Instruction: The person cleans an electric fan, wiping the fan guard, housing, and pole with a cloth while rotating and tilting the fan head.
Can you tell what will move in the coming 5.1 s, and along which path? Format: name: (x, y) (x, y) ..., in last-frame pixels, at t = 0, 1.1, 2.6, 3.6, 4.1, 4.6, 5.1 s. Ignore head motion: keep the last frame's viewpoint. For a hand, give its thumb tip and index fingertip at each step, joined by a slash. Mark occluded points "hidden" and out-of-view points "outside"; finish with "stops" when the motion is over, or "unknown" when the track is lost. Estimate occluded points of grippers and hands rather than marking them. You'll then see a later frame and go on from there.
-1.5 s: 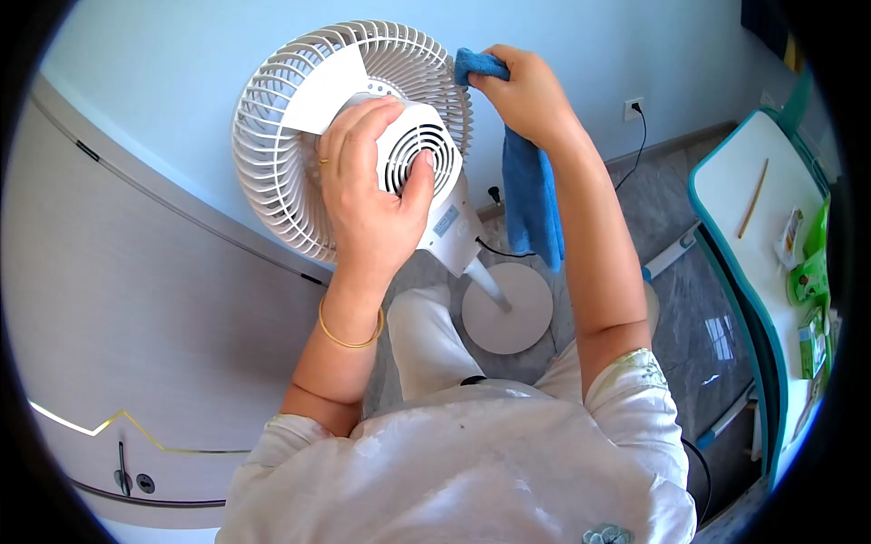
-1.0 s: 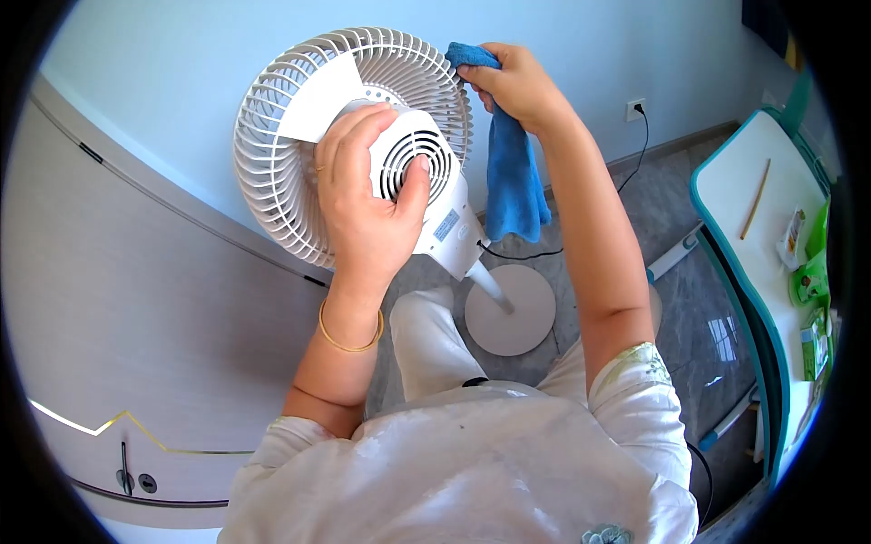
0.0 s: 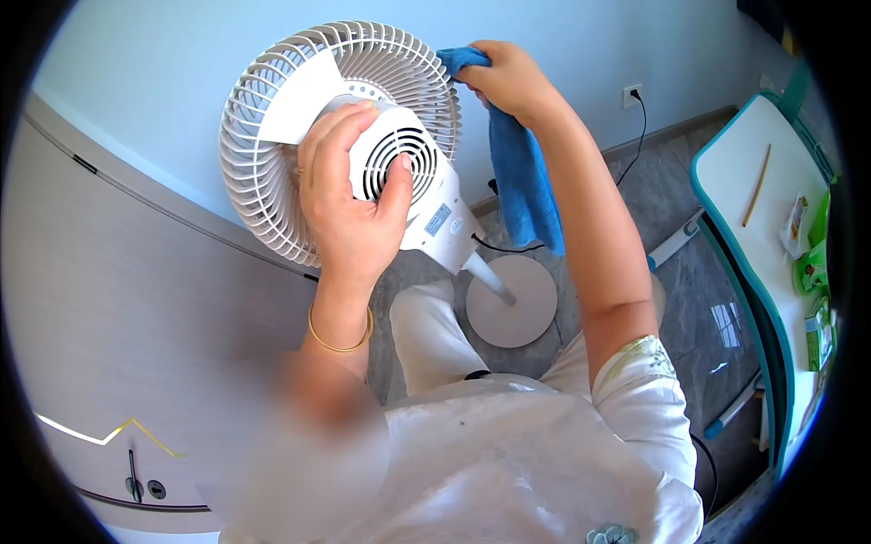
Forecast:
white pedestal fan: (374, 147) (373, 158) (365, 152) (365, 155) (369, 154) (377, 151) (395, 135)
blue cleaning cloth: (517, 156) (516, 175) (440, 113) (499, 207) (495, 241) (485, 267) (446, 293)
left hand: (398, 156)/(371, 112) (444, 255)/(398, 230) (446, 240)/(429, 216) (447, 243)/(416, 213) (448, 242)/(408, 214) (445, 246)/(394, 210) (434, 268)/(378, 220)
right hand: (456, 71)/(455, 70) (485, 99)/(484, 100) (448, 137)/(442, 109) (460, 133)/(462, 132) (461, 165)/(465, 161) (455, 208)/(469, 195) (416, 242)/(476, 186)

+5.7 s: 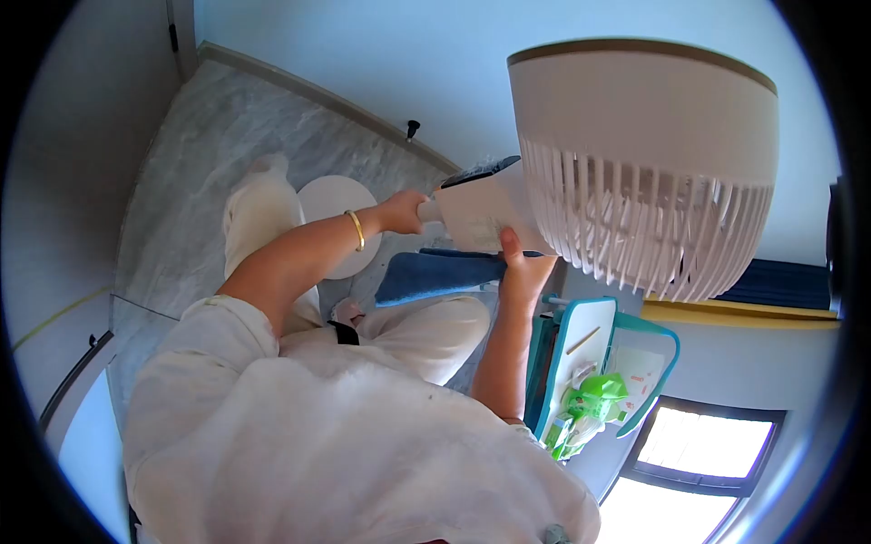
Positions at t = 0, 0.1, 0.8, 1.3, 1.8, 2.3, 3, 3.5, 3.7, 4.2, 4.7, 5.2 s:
white pedestal fan: (619, 184) (626, 181) (645, 214) (650, 200) (638, 192) (615, 179) (600, 156) (627, 139) (627, 131) (634, 131) (641, 145) (606, 136)
blue cleaning cloth: (446, 273) (452, 267) (482, 265) (481, 251) (481, 270) (484, 281) (572, 248) (519, 283) (575, 247) (524, 286) (520, 275) (510, 274)
left hand: (420, 230)/(429, 212) (426, 227)/(431, 208) (449, 218)/(437, 202) (451, 224)/(462, 164) (489, 239)/(516, 186) (488, 242)/(505, 198) (533, 233)/(558, 203) (522, 224)/(550, 189) (515, 222)/(544, 183) (517, 219)/(539, 173) (541, 215)/(547, 180) (521, 218)/(542, 192)
right hand: (502, 231)/(543, 208) (513, 234)/(541, 205) (558, 231)/(554, 222) (555, 222)/(552, 220) (544, 229)/(543, 228) (540, 240)/(537, 235) (566, 250)/(579, 241) (539, 243)/(551, 237) (555, 259)/(565, 253) (564, 247)/(579, 235) (563, 237)/(573, 225) (544, 224)/(543, 218)

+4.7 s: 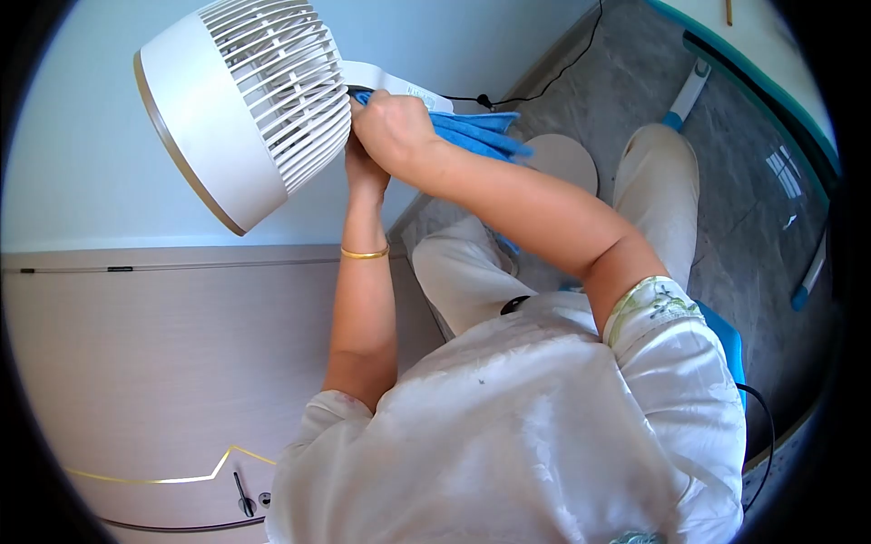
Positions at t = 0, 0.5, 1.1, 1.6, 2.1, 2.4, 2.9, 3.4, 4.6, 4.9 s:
white pedestal fan: (261, 109) (287, 111) (338, 47) (273, 117) (274, 117) (273, 112) (266, 103) (281, 59) (310, 48) (316, 59)
blue cleaning cloth: (463, 132) (463, 143) (445, 172) (413, 175) (428, 165) (364, 105) (405, 161) (417, 201) (380, 146) (450, 184)
left hand: (385, 120)/(367, 106) (403, 128)/(380, 106) (416, 131)/(367, 119) (402, 135)/(364, 132) (417, 138)/(371, 127) (421, 137)/(373, 126) (406, 133)/(365, 130) (378, 144)/(344, 139) (394, 135)/(361, 132) (402, 129)/(359, 125)
right hand: (369, 124)/(363, 108) (373, 134)/(375, 129) (389, 126)/(388, 103) (367, 139)/(366, 116) (384, 130)/(368, 101) (372, 118)/(357, 91) (355, 131)/(346, 104) (364, 138)/(358, 117) (391, 162)/(378, 143) (399, 120)/(383, 103)

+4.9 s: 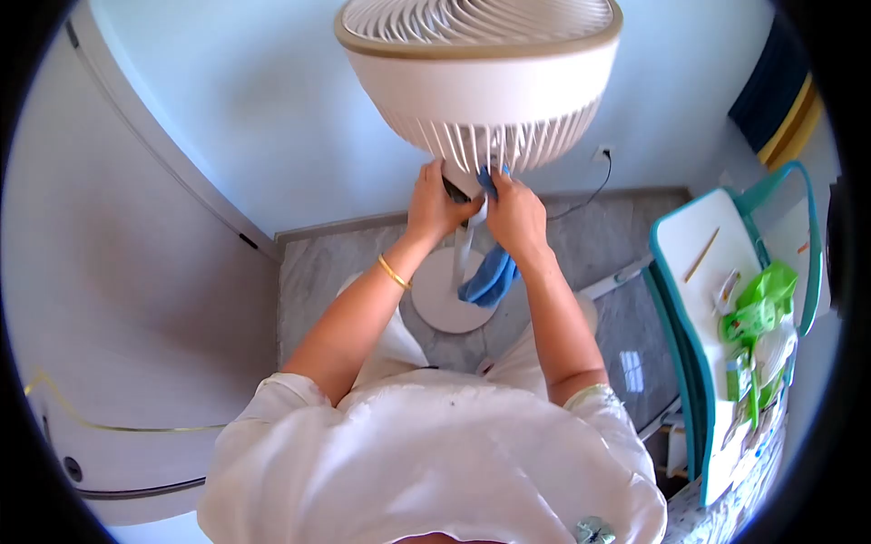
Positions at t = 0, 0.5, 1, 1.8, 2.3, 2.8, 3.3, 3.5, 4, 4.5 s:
white pedestal fan: (479, 88) (458, 103) (454, 97) (465, 84) (472, 80) (505, 95) (517, 89) (518, 85) (516, 69) (511, 59)
blue cleaning cloth: (493, 269) (508, 287) (499, 277) (547, 247) (562, 237) (557, 247) (538, 237) (526, 232) (512, 261) (456, 242)
right hand: (496, 197)/(492, 173) (486, 197)/(480, 175) (472, 199)/(464, 184) (560, 197)/(574, 177) (572, 172)/(585, 147) (575, 146)/(588, 141) (563, 148)/(582, 145) (551, 144)/(570, 140) (526, 162)/(546, 153) (472, 161)/(489, 146)

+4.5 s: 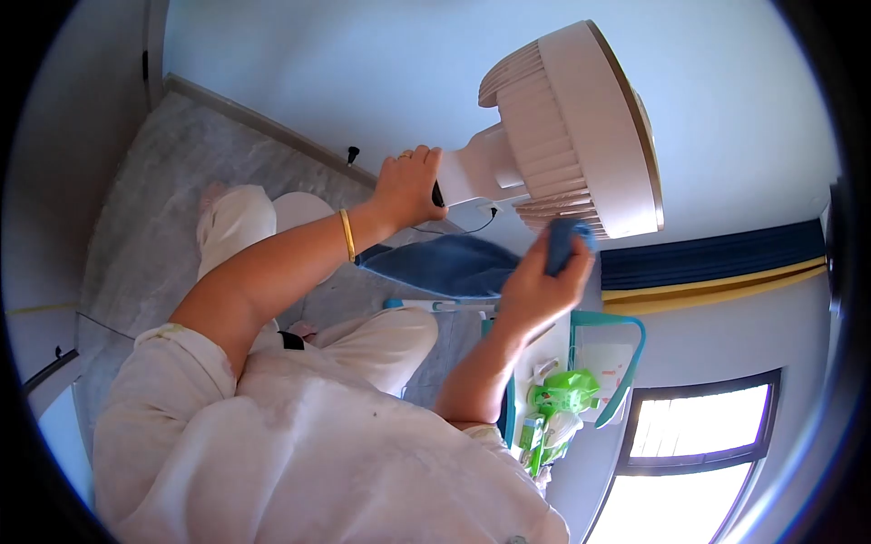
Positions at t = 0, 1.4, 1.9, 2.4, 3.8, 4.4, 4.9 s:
white pedestal fan: (558, 143) (578, 160) (578, 160) (580, 154) (577, 166) stops
blue cleaning cloth: (479, 267) (439, 267) (503, 171) (493, 123) (474, 308) (474, 292) (580, 296)
left hand: (438, 207)/(437, 154) (450, 261)/(458, 245) (510, 183)/(524, 161) (495, 122)/(503, 98) (501, 284)/(512, 262) (472, 302)/(495, 264) (600, 289)/(646, 267)
right hand: (550, 230)/(568, 232) (453, 278)/(481, 236) (652, 253)/(672, 244) (641, 231)/(663, 220) (448, 312)/(529, 266) (491, 294)/(490, 261) (583, 288)/(604, 288)

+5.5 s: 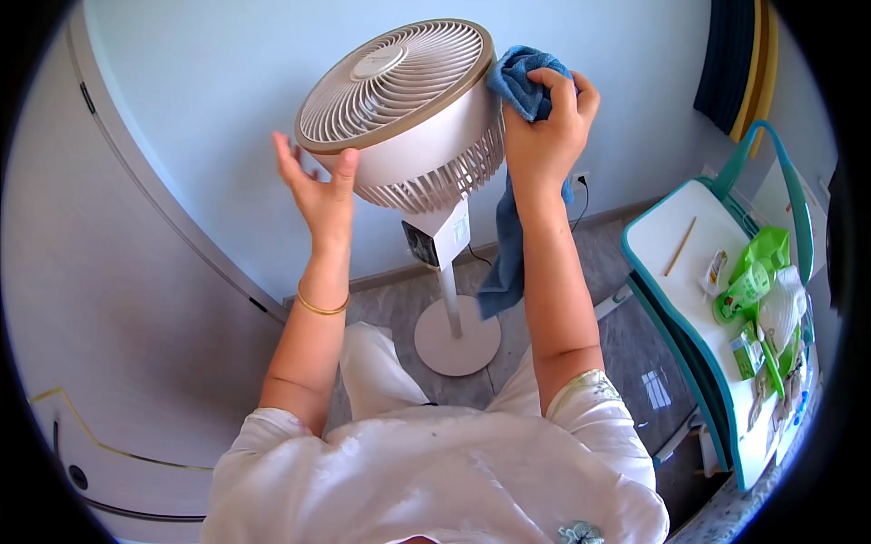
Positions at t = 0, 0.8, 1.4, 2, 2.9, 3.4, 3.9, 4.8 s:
white pedestal fan: (406, 129) (399, 132) (401, 134) (399, 134) (394, 136) (397, 138) (395, 147) (390, 160)
blue cleaning cloth: (523, 109) (475, 162) (520, 147) (523, 182) (476, 159) (454, 175) (531, 158) (547, 196)
left hand: (356, 151)/(279, 138) (454, 246)/(433, 201) (445, 237)/(433, 202) (447, 239)/(434, 208) (449, 231)/(438, 200) (449, 232)/(438, 204) (445, 242)/(430, 211) (449, 243)/(431, 213)
right hand: (510, 98)/(530, 76) (462, 173)/(470, 161) (512, 162)/(512, 138) (521, 190)/(524, 174) (456, 188)/(471, 149) (452, 205)/(452, 175) (530, 158)/(530, 134) (532, 142)/(533, 124)

